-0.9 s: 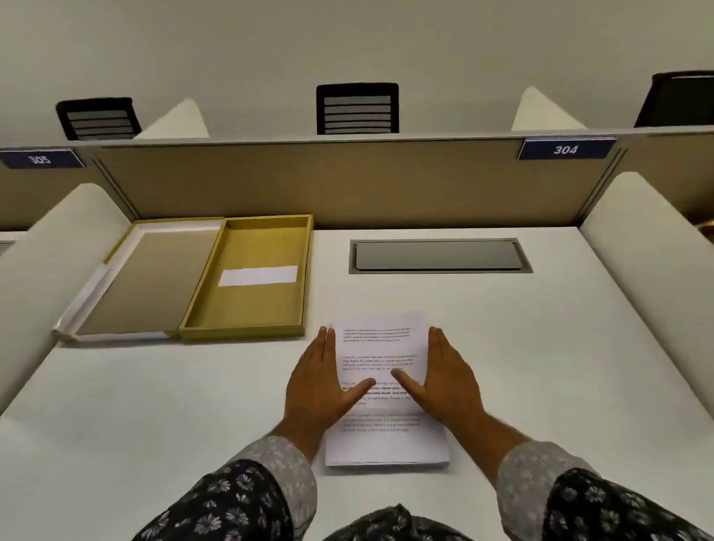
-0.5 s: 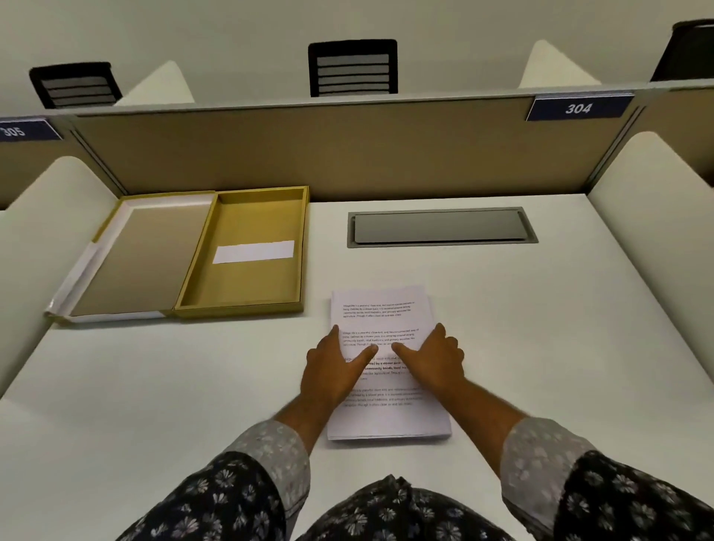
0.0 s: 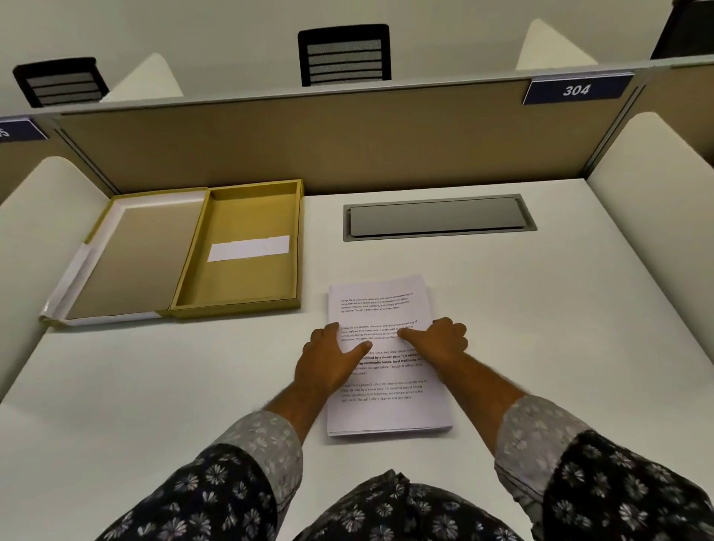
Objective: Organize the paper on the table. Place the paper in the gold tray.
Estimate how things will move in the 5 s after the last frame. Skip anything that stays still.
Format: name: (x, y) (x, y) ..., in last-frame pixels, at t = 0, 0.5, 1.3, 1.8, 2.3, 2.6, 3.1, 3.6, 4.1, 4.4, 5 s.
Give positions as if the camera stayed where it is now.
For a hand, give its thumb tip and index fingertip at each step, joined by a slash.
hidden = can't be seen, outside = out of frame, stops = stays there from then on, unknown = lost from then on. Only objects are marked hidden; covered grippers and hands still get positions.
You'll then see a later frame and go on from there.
stack of printed paper: (385, 352) (385, 350) (380, 330) (377, 338) (323, 290) (261, 246) (251, 243) (251, 243) (242, 241) stops
left hand: (372, 344)/(337, 324) (370, 368)/(335, 324) (339, 349)/(328, 326) (350, 385)/(346, 368) (285, 358)/(283, 335) (218, 296)/(214, 275) (220, 273)/(213, 266) (218, 273)/(211, 261) (197, 289)/(187, 273) (196, 286)/(190, 273) (209, 284)/(205, 260)
right hand: (395, 328)/(432, 328) (415, 331)/(434, 317) (442, 353)/(440, 322) (427, 384)/(417, 358) (359, 360)/(362, 332) (293, 299)/(296, 277) (277, 270)/(284, 265) (273, 270)/(286, 254) (265, 282)/(278, 272) (268, 280)/(278, 276) (261, 284)/(273, 279)

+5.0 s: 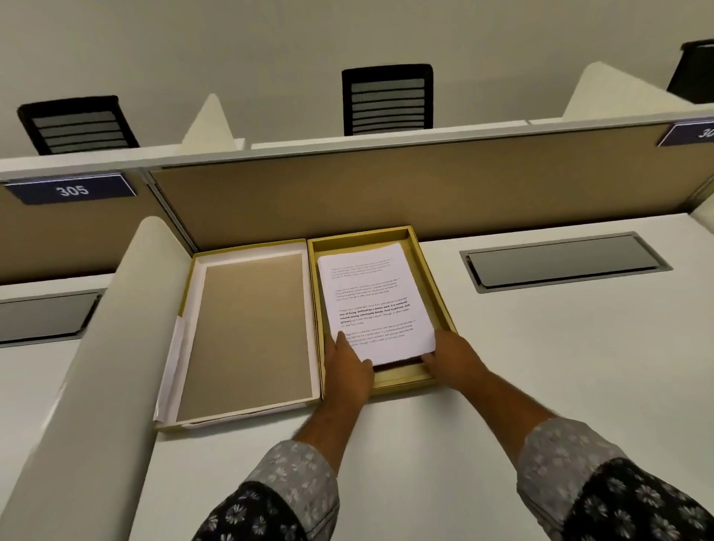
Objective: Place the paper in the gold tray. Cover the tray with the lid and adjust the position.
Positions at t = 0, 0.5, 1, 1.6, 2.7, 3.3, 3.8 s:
gold box lid with white label: (245, 332) (245, 332) (242, 327) (282, 267) (382, 312) (377, 304) (380, 312)
left hand: (364, 360)/(350, 329) (216, 402)/(217, 404) (178, 412)/(174, 424) (331, 345)/(272, 318) (339, 391)/(333, 380) (355, 332)/(322, 310) (362, 301)/(322, 281)
right hand: (425, 355)/(432, 346) (286, 406)/(290, 388) (291, 400)/(282, 398) (379, 346)/(366, 342) (470, 374)/(467, 362) (438, 327)/(449, 291) (413, 299)/(425, 270)

